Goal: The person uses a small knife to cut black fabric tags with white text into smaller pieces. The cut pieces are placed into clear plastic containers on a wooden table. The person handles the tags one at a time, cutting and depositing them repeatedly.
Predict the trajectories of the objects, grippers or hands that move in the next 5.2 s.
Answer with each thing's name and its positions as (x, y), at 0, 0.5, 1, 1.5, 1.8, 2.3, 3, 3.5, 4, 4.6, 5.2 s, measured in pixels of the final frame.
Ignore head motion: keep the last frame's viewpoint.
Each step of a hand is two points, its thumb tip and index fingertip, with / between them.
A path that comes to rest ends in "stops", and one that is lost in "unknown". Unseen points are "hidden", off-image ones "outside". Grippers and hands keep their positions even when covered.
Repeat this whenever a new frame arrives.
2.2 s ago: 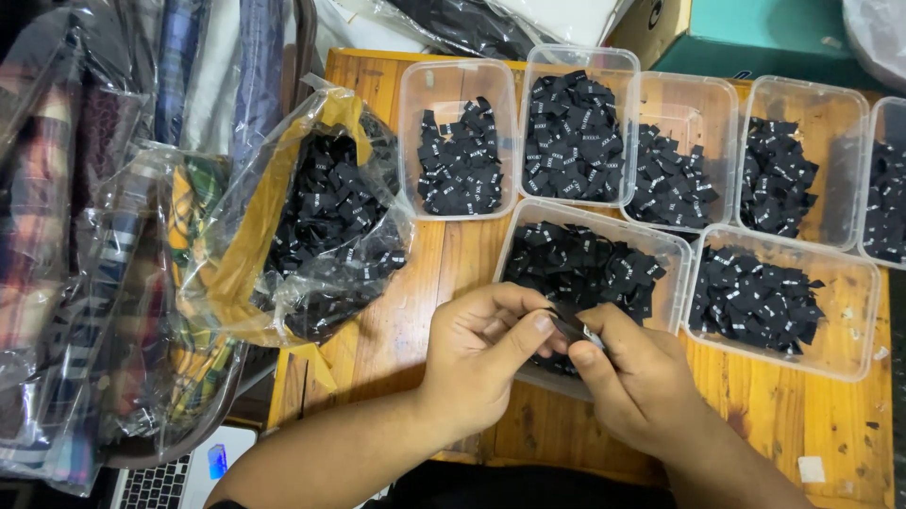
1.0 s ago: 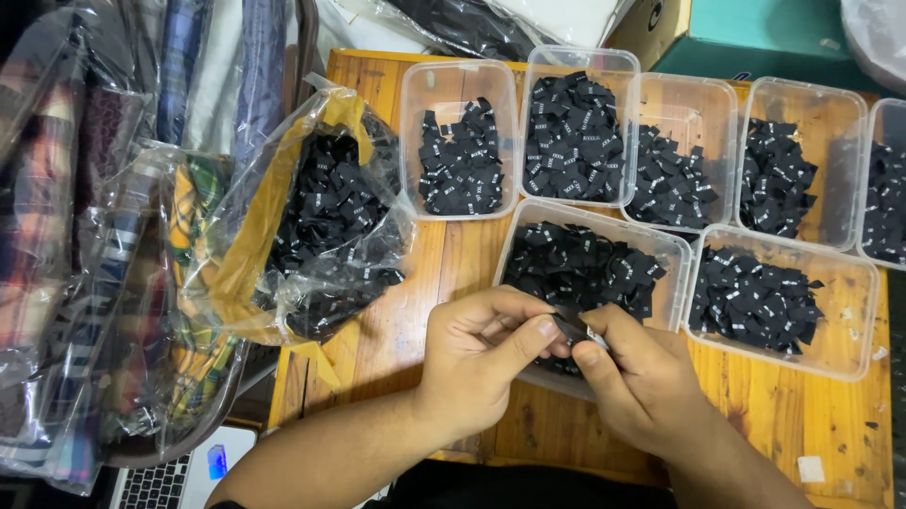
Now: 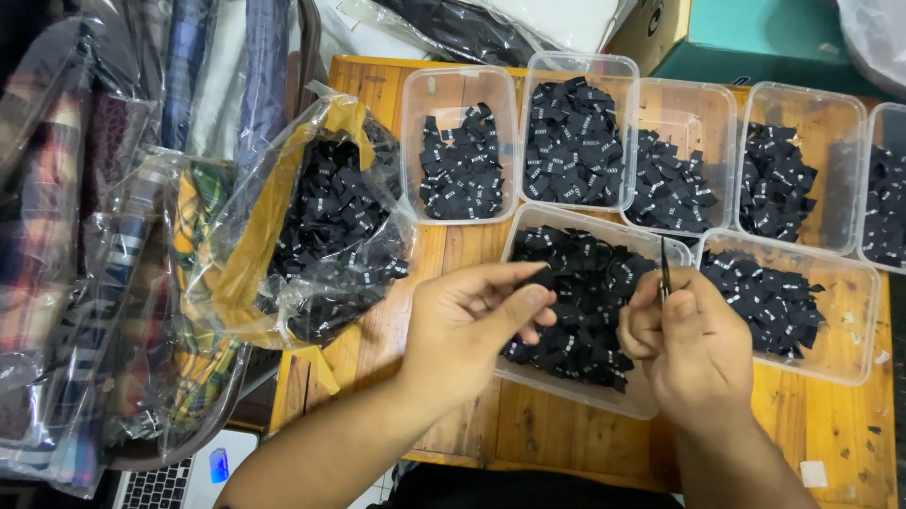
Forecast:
black thread snips: (665, 280) (675, 272) (680, 274) (681, 278) (678, 270) (750, 264) (744, 267) (716, 284) (684, 306) (657, 323) (616, 318)
black fabric tag: (541, 279) (467, 179) hidden hidden hidden hidden hidden hidden hidden hidden hidden
left hand: (543, 301)/(544, 269) (464, 188)/(467, 179) (460, 187)/(467, 166) (457, 186)/(465, 168) (486, 210)/(507, 190) (543, 294)/(563, 283) (535, 296)/(539, 315) (600, 311)/(597, 304) (603, 311)/(610, 290) (589, 292)/(592, 289) (583, 299)/(587, 299)
right hand: (676, 298)/(635, 309) (687, 289)/(646, 301) (689, 294)/(648, 303) (691, 298)/(646, 303) (681, 294)/(647, 267) (697, 251)/(706, 250) (694, 247)/(708, 242) (658, 285)/(659, 271) (635, 310)/(628, 302) (624, 323)/(611, 307) (621, 335)/(606, 325)

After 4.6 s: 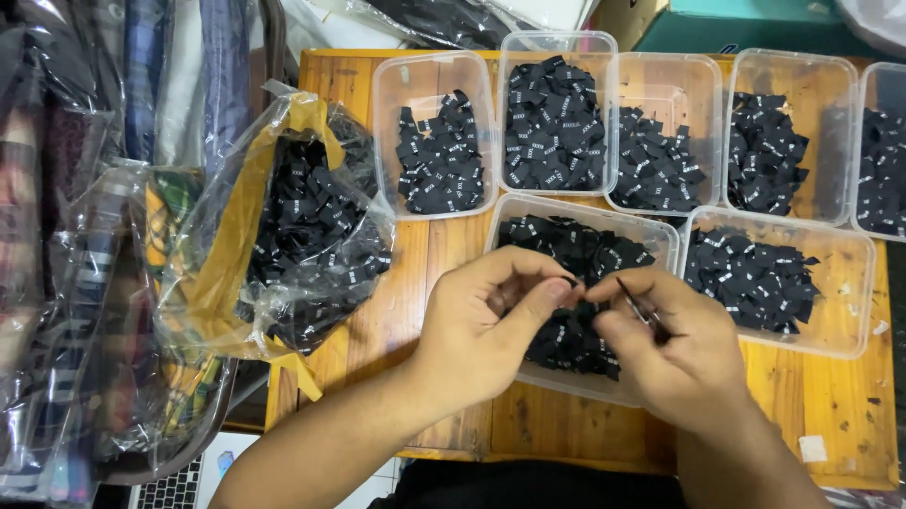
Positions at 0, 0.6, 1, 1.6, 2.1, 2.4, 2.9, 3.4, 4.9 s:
black thread snips: (643, 312) (601, 309) (600, 311) (602, 312) (601, 312) (602, 314) (605, 318) (606, 310) (645, 306)
black fabric tag: (573, 284) (566, 291) (565, 295) (566, 295) (566, 298) (567, 300) (568, 302) (571, 303) (574, 292)
left hand: (566, 288)/(570, 284) (558, 296)/(563, 296) (557, 297)/(562, 304) (557, 299)/(561, 306) (558, 301)/(562, 312) (559, 305)/(561, 316) (561, 307)/(560, 318) (559, 303)/(564, 318) (566, 304)/(568, 279)
right hand: (608, 315)/(595, 298) (607, 327)/(592, 316) (602, 330)/(595, 324) (604, 329)/(596, 320) (603, 332)/(594, 325) (602, 332)/(597, 330) (602, 334)/(603, 335) (616, 324)/(611, 341) (603, 321)/(600, 306)

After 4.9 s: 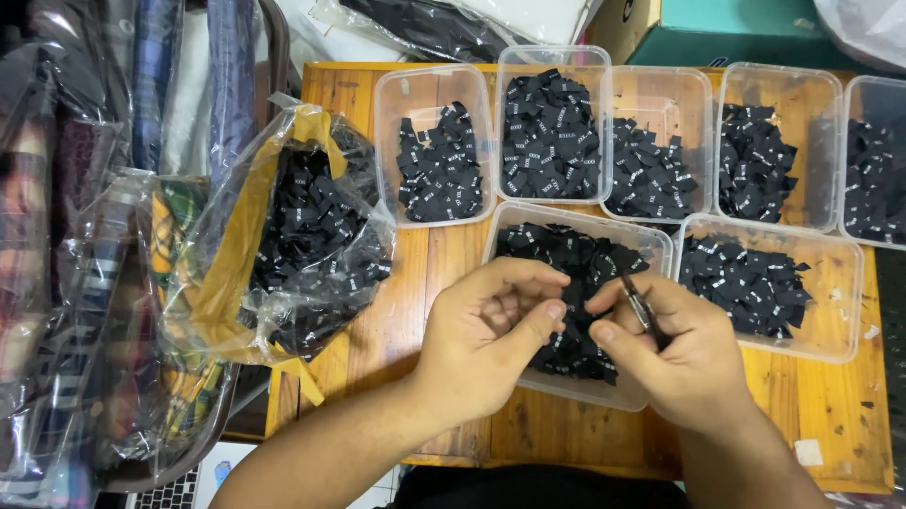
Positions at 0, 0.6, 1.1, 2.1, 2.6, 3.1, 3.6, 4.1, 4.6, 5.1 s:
black thread snips: (640, 310) (630, 312) (635, 298) (588, 311) (587, 313) (595, 300) (586, 311) (585, 311) (626, 286) (634, 291)
left hand: (562, 307)/(564, 283) (571, 317)/(570, 282) (565, 312)/(562, 302) (554, 301)/(558, 297) (554, 310)/(559, 306) (554, 299)/(561, 286) (552, 301)/(558, 297) (550, 305)/(554, 298) (557, 306)/(574, 275) (566, 324)/(571, 261)
right hand: (599, 325)/(596, 311) (589, 322)/(591, 316) (626, 318)/(604, 312) (591, 332)/(578, 322) (589, 334)/(581, 325) (606, 323)/(590, 326) (590, 331)/(579, 324) (589, 332)/(580, 324) (626, 307)/(594, 297) (593, 304)/(594, 309)

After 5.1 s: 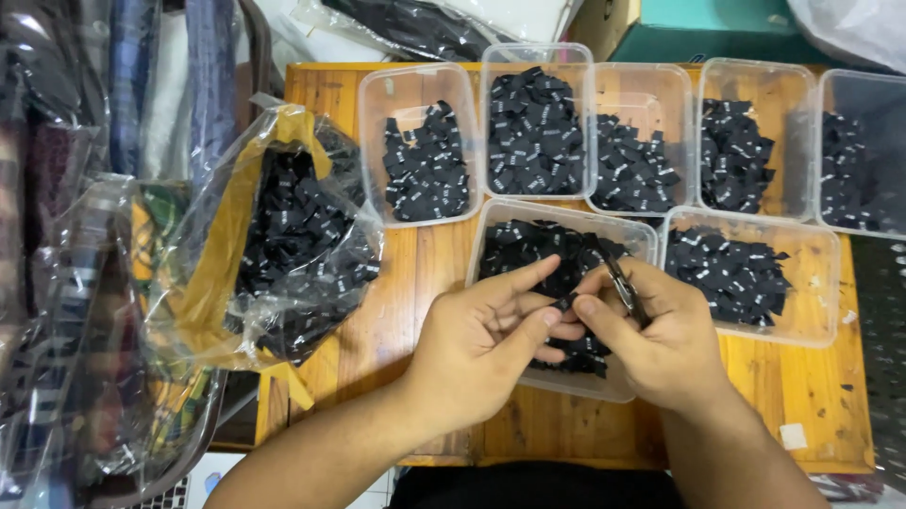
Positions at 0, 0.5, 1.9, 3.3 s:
black thread snips: (621, 286) (871, 200) (683, 242) (721, 258)
left hand: (556, 319)/(559, 257) (567, 295)/(572, 294) (459, 318)/(489, 322) (524, 311)/(544, 289)
right hand: (582, 299)/(584, 305) (824, 185)/(822, 192) (664, 238)/(664, 233) (682, 263)/(674, 272)

